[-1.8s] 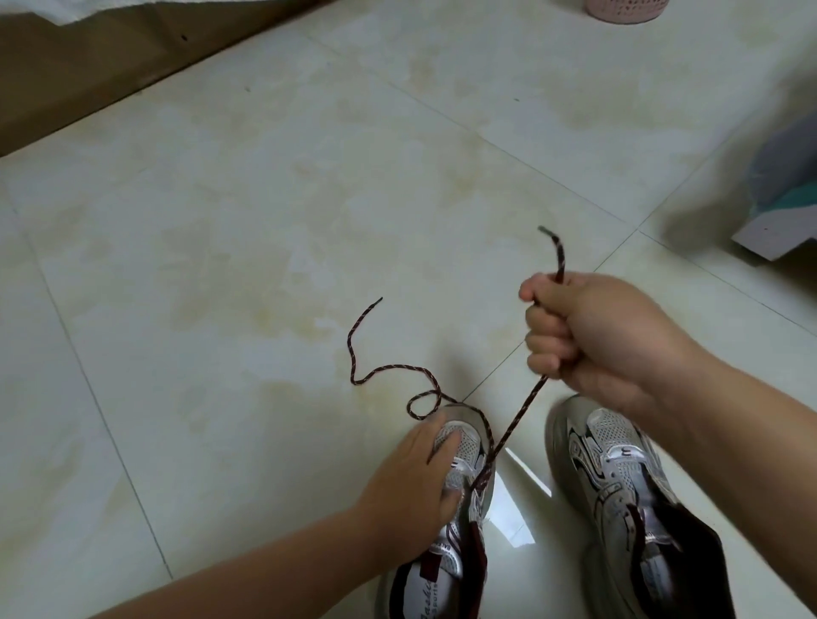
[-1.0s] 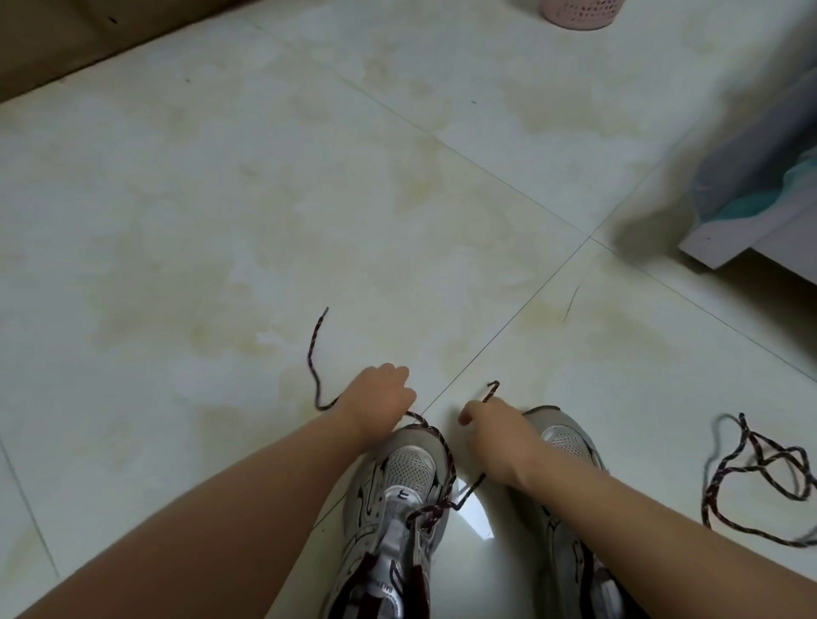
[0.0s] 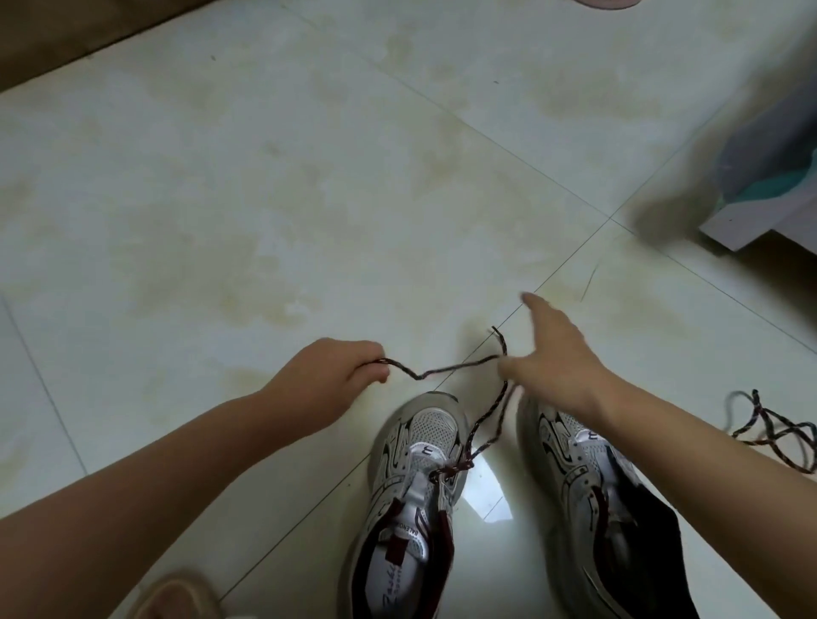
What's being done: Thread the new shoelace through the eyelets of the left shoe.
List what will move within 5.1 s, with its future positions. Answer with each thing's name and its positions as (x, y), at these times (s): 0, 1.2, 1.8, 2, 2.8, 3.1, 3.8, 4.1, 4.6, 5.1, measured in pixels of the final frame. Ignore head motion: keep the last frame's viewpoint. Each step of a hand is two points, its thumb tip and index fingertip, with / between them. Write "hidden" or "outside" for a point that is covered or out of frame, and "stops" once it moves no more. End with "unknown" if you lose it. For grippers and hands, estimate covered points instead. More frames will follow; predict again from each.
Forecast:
dark red patterned shoelace: (492, 402) (464, 364) (468, 365) (469, 364) (469, 366) (469, 365) (468, 365) (466, 364) (461, 363) (411, 366)
left hand: (383, 358)/(380, 377) (399, 445)/(400, 449) (409, 446)/(403, 446) (400, 449)/(406, 453) (401, 443)/(401, 437) (406, 450)/(397, 439) (393, 445)/(391, 457) (402, 487)/(399, 450) (386, 465)/(381, 458) (403, 476)/(392, 416)
right hand: (493, 361)/(515, 291) (427, 447)/(426, 453) (421, 458)/(416, 468) (414, 459)/(418, 465) (411, 455)/(414, 463) (407, 456)/(418, 462) (413, 447)/(404, 438) (402, 448)/(395, 445) (400, 451)/(405, 455) (469, 253)/(485, 291)

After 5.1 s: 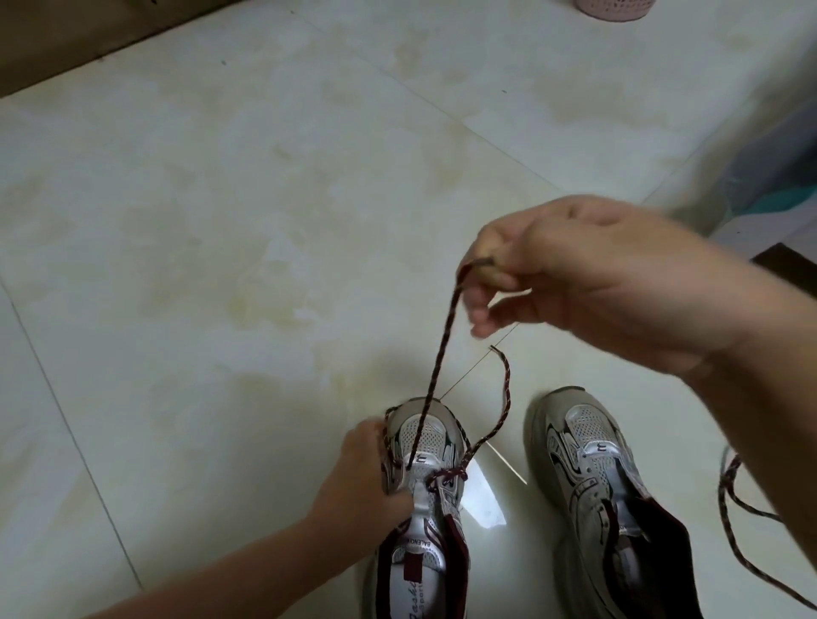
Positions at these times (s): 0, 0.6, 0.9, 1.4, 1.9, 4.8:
dark red patterned shoelace: (434, 380) (444, 469) (449, 383) (453, 392) (444, 372) (368, 253)
silver sneaker with maroon lining: (421, 530) (414, 511) (414, 511) (414, 511) (414, 511) (409, 490)
left hand: (411, 485)/(401, 425) (393, 403)/(391, 415) (401, 374)/(414, 364) (401, 381)/(419, 375) (408, 238)/(446, 255) outside/(362, 16)
right hand: (493, 268)/(512, 307) (469, 424)/(471, 438) (456, 389)/(457, 400) (486, 405)/(477, 415) (451, 268)/(435, 281) (404, 414)/(394, 435)

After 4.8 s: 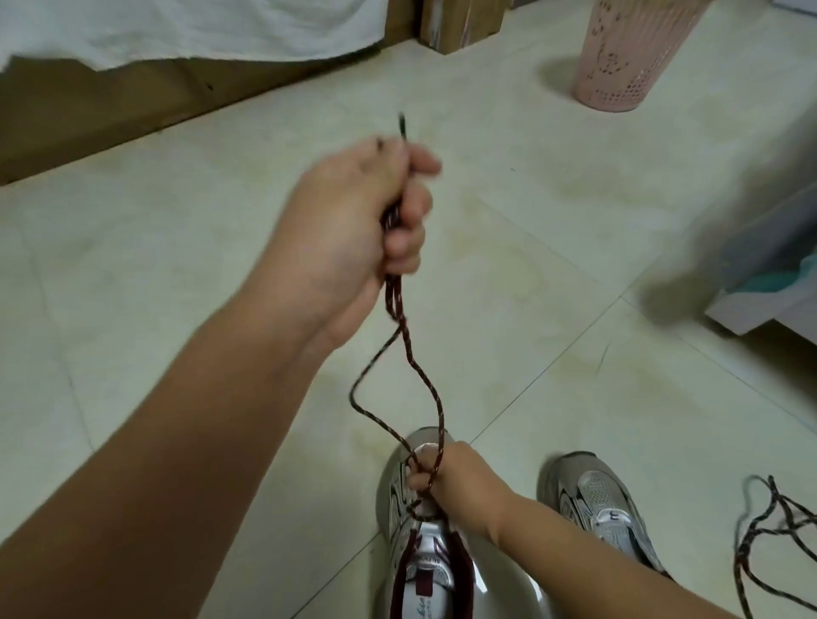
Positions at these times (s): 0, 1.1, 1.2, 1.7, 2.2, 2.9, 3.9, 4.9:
dark red patterned shoelace: (403, 329) (417, 494) (418, 479) (434, 441) (489, 381) (510, 406) (433, 437) (453, 524)
silver sneaker with maroon lining: (425, 551) (435, 567) stops
left hand: (397, 150)/(422, 177) (435, 459)/(424, 488) (433, 448)/(419, 476) (409, 363)/(430, 381) (471, 187)/(519, 228) (488, 446)/(517, 483) (451, 380)/(466, 371) (386, 495)/(391, 498)
right hand: (423, 472)/(414, 494) (413, 515)/(406, 502) (401, 498)/(408, 495) (428, 431)/(435, 438) (479, 328)/(463, 350) (561, 276)/(564, 288) (441, 396)/(447, 433) (515, 441)/(511, 458)

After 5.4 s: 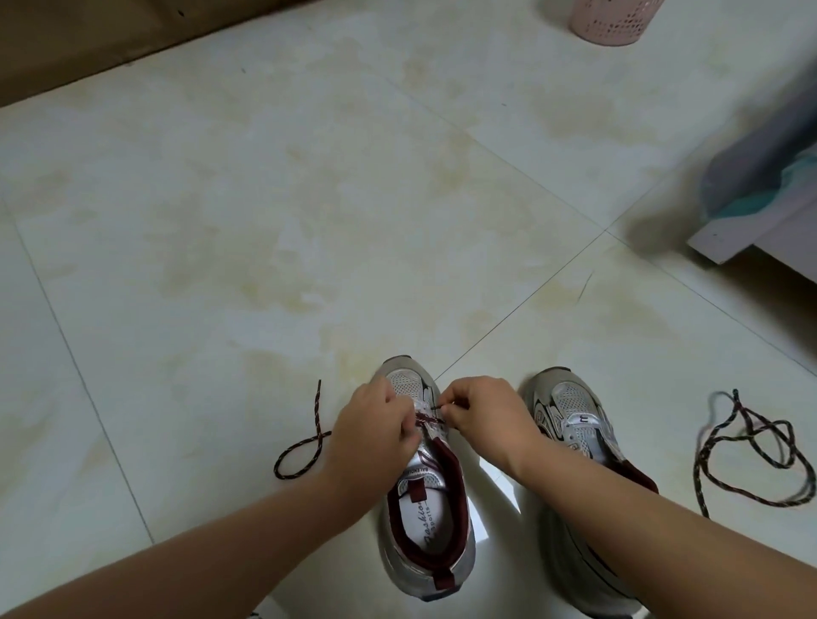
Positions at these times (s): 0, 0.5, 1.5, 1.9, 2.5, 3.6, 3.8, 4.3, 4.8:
left hand: (416, 435)/(410, 430) (416, 409)/(419, 405) (411, 401)/(415, 401) (417, 410)/(413, 405) (415, 409)/(410, 406) (414, 429)/(401, 425) (425, 421)/(399, 435) (409, 436)/(402, 402) (418, 430)/(405, 402)
right hand: (443, 406)/(434, 409) (446, 405)/(438, 413) (435, 402)/(424, 412) (432, 400)/(430, 412) (436, 395)/(426, 397) (466, 373)/(457, 379) (481, 362)/(458, 370) (437, 375)/(441, 374) (441, 398)/(449, 405)

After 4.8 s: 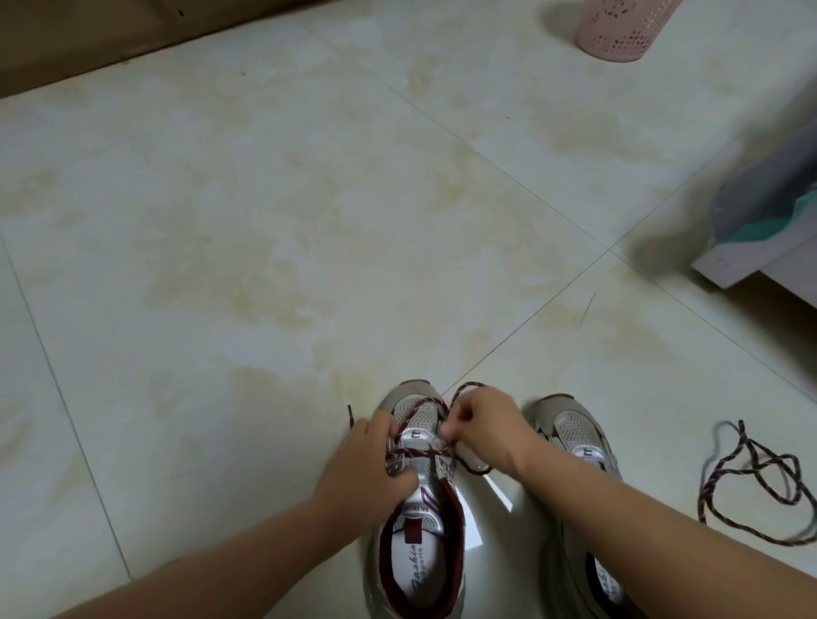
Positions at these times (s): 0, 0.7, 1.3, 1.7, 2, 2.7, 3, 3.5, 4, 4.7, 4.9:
dark red patterned shoelace: (437, 440) (473, 410) (468, 413) (447, 416) (463, 424) (450, 406) stops
left hand: (415, 461)/(401, 431) (410, 465)/(401, 434) (405, 461)/(405, 451) (411, 457)/(414, 447) (411, 460)/(413, 465) (431, 457)/(428, 464) (435, 452)/(436, 448) (438, 446)/(440, 446) (422, 435)/(425, 454) (396, 492)/(410, 481) (401, 471)/(413, 475)
right hand: (440, 426)/(448, 435) (522, 326)/(524, 348) (501, 358)/(507, 380) (431, 447)/(441, 435) (464, 410)/(478, 421) (449, 428)/(459, 436) (444, 429)/(453, 438) (443, 418)/(451, 429) (443, 434)/(452, 440) stops

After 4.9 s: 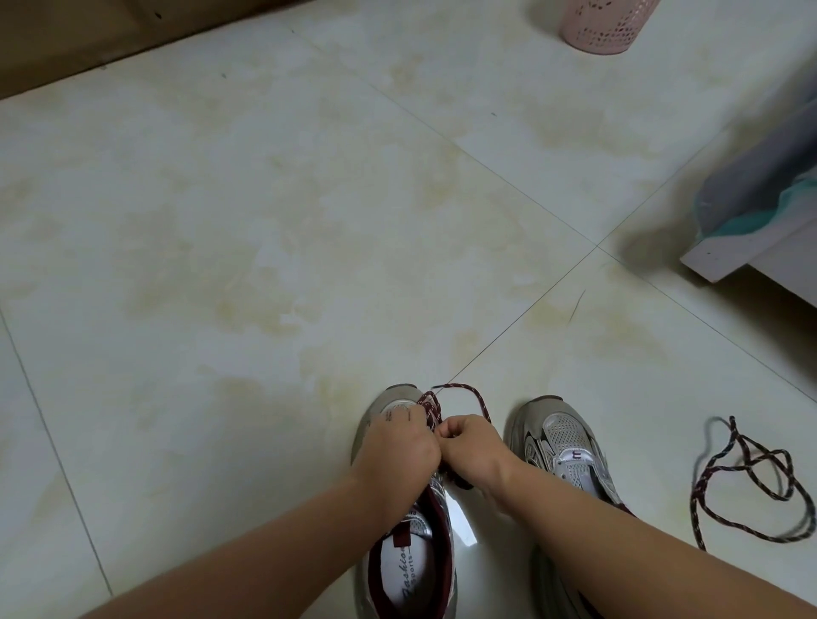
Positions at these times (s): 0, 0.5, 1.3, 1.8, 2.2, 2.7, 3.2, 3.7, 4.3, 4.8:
dark red patterned shoelace: (435, 410) (428, 435) (404, 416) (416, 427) (509, 335) (472, 465) (429, 443) (456, 478) (403, 382) (321, 278)
silver sneaker with maroon lining: (406, 513) (397, 512) (403, 509) (406, 505) (408, 503) (408, 507) (402, 532) (386, 575) (386, 575) outside
left hand: (387, 481)/(400, 484) (380, 445)/(378, 438) (387, 375)/(357, 399) (407, 446)/(399, 390) (408, 437)/(397, 386) (398, 432)/(400, 435) (410, 458)/(409, 415) (415, 465)/(422, 431) (359, 375)/(378, 385) (303, 268)/(360, 260)
right hand: (432, 442)/(437, 451) (398, 464)/(418, 450) (406, 447)/(422, 415) (414, 394)/(414, 408) outside (447, 369)/(449, 383) (426, 454)/(440, 469) (411, 428)/(445, 460) (536, 255)/(511, 286) (583, 97)/(553, 89)

